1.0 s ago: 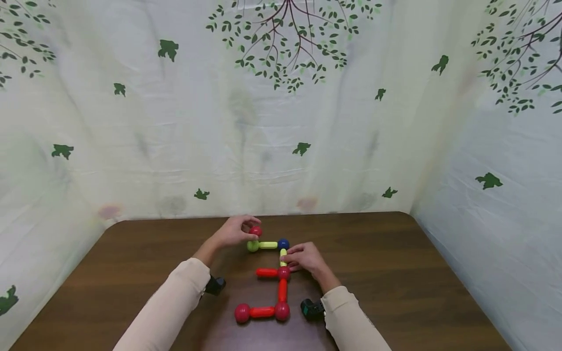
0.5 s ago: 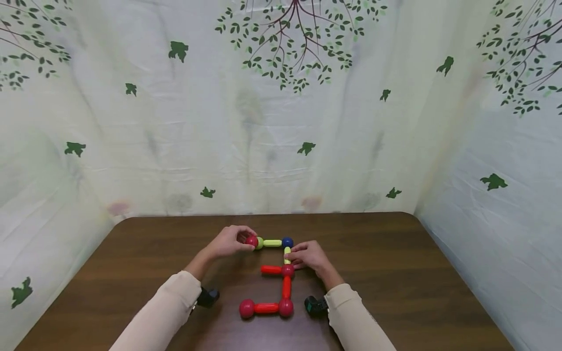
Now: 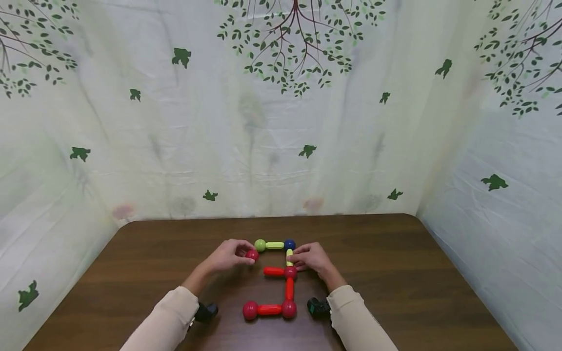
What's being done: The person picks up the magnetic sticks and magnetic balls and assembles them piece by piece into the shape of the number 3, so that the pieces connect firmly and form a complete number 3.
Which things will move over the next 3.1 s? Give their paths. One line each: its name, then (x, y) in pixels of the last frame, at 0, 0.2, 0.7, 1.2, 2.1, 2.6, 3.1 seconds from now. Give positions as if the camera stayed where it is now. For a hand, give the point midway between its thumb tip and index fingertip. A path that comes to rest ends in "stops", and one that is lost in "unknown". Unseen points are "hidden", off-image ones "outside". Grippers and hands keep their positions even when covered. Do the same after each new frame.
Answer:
red magnetic ball: (252, 255) (252, 260) (253, 267) (255, 270) stops
left hand: (246, 256) (246, 261) (248, 268) (250, 270) stops

